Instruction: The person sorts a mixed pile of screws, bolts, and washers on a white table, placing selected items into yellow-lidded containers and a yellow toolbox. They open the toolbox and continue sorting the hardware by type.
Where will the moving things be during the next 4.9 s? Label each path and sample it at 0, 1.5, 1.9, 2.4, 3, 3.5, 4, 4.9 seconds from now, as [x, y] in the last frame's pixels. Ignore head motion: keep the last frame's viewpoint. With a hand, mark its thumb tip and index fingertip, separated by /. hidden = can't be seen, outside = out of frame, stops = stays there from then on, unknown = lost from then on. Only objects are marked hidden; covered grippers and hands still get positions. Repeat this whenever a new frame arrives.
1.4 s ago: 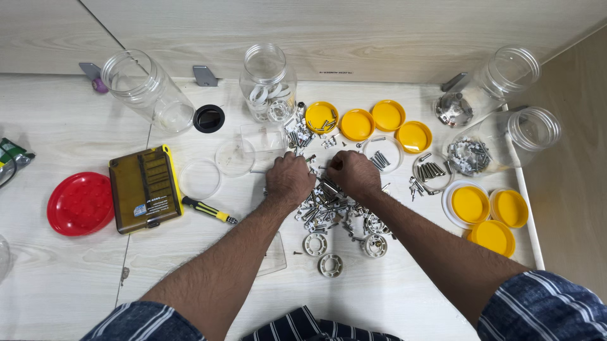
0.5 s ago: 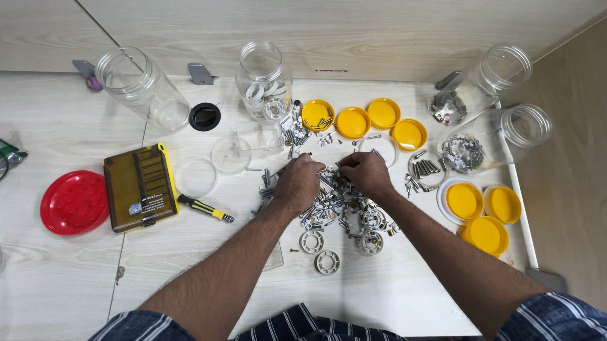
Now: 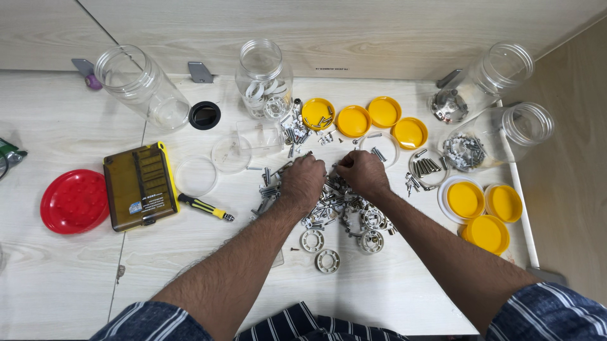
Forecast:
left hand: [324, 181]/[316, 175] [326, 176]/[318, 176] [334, 180]/[330, 178] [329, 170]/[327, 171] [327, 170]/[327, 172] [329, 169]/[330, 171] [321, 168]/[320, 169] [328, 174]/[326, 177]
right hand: [338, 171]/[344, 169] [346, 179]/[340, 181] [340, 172]/[334, 175] [338, 171]/[330, 171] [336, 172]/[332, 171] [339, 171]/[334, 173] [355, 171]/[353, 171] [390, 161]/[390, 160]

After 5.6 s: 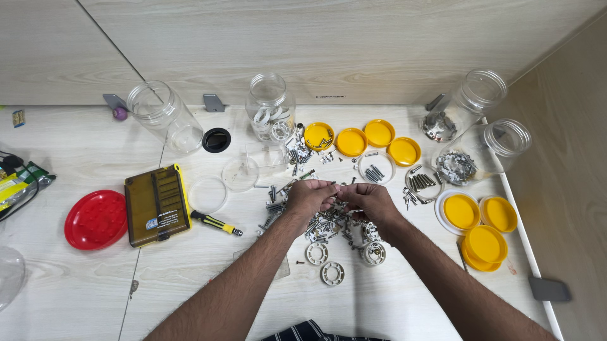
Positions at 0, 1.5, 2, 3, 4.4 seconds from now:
left hand: [336, 188]/[334, 190] [330, 188]/[328, 189] [334, 190]/[331, 191] [326, 191]/[326, 190] [324, 202]/[324, 195]
right hand: [343, 194]/[339, 197] [371, 178]/[372, 177] [344, 188]/[342, 192] [380, 179]/[382, 177] [380, 184]/[379, 186]

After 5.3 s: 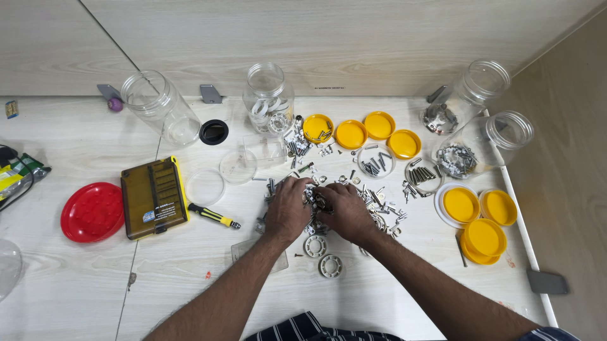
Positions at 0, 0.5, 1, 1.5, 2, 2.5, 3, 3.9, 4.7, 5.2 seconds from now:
pile of mixed screws, bolts and washers: [318, 201] [303, 201] [303, 201] [316, 202] stops
handful of silver screws: hidden hidden hidden hidden hidden hidden hidden [294, 199] [315, 203] [324, 201]
left hand: [306, 208]/[309, 182] [278, 205]/[272, 190] [281, 207]/[274, 192] [293, 211]/[290, 195] [294, 210]/[291, 195] [302, 209]/[293, 197] [302, 212]/[294, 203] [297, 185]/[299, 190] [312, 188]/[321, 192] [324, 187]/[328, 188]
right hand: [319, 219]/[318, 189] [319, 213]/[318, 192] [314, 211]/[313, 199] [297, 206]/[302, 201] [302, 206]/[305, 205] [335, 194]/[325, 194] [317, 197]/[316, 205] [317, 199]/[319, 207] [327, 206]/[326, 209] [364, 192]/[365, 191]

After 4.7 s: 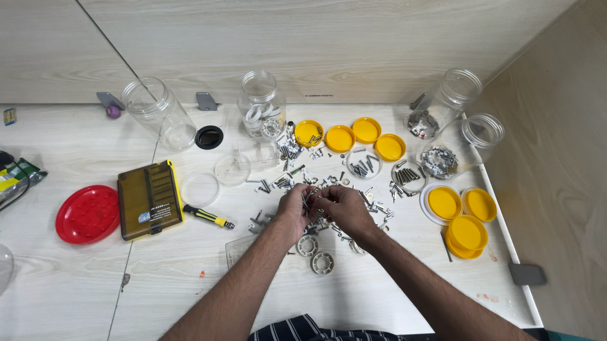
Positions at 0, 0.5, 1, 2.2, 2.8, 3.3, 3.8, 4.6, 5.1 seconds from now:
handful of silver screws: [307, 201] [316, 199] [320, 195] [335, 191] [328, 196] [322, 196] stops
left hand: [305, 187]/[313, 191] [315, 186]/[320, 187] [320, 186]/[325, 183] [344, 198]/[337, 197] [325, 192]/[330, 187] [319, 169]/[322, 193] [316, 182]/[320, 194] [325, 192]/[326, 193] [325, 193]/[325, 195]
right hand: [318, 202]/[317, 205] [353, 189]/[354, 189] [372, 183]/[370, 180] [349, 188]/[342, 193] [365, 183]/[363, 183] [372, 176]/[377, 183] [381, 178]/[381, 175] [366, 175]/[367, 172] [368, 174]/[368, 173]

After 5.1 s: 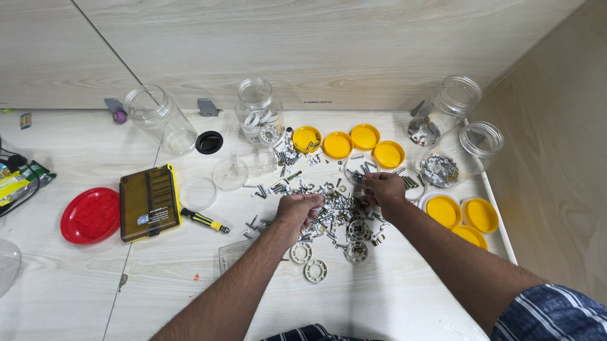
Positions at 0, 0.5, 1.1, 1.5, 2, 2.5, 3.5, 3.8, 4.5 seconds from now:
right hand: [365, 182]/[365, 181] [366, 182]/[366, 178] [333, 202]/[331, 203] [338, 199]/[336, 202] [365, 184]/[364, 196] [365, 184]/[368, 188] [356, 185]/[352, 188] [331, 198]/[330, 203] [360, 186]/[360, 186]

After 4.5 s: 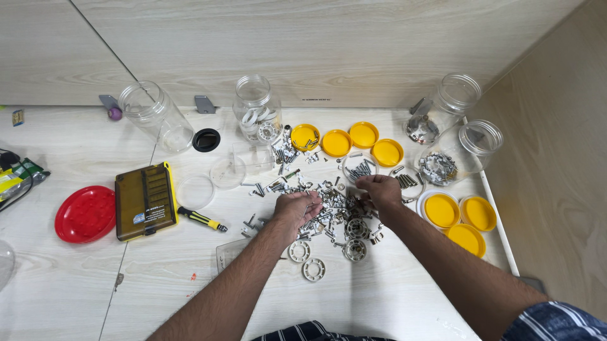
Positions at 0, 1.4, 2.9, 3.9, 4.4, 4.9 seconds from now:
left hand: [314, 200]/[317, 197] [323, 198]/[326, 195] [321, 194]/[319, 185] [299, 197]/[294, 194] [264, 194]/[266, 181] [266, 195]/[260, 183]
right hand: [359, 184]/[358, 183] [337, 197]/[336, 200] [326, 206]/[328, 212] [362, 177]/[365, 178] [324, 200]/[324, 184] [324, 192]/[321, 177]

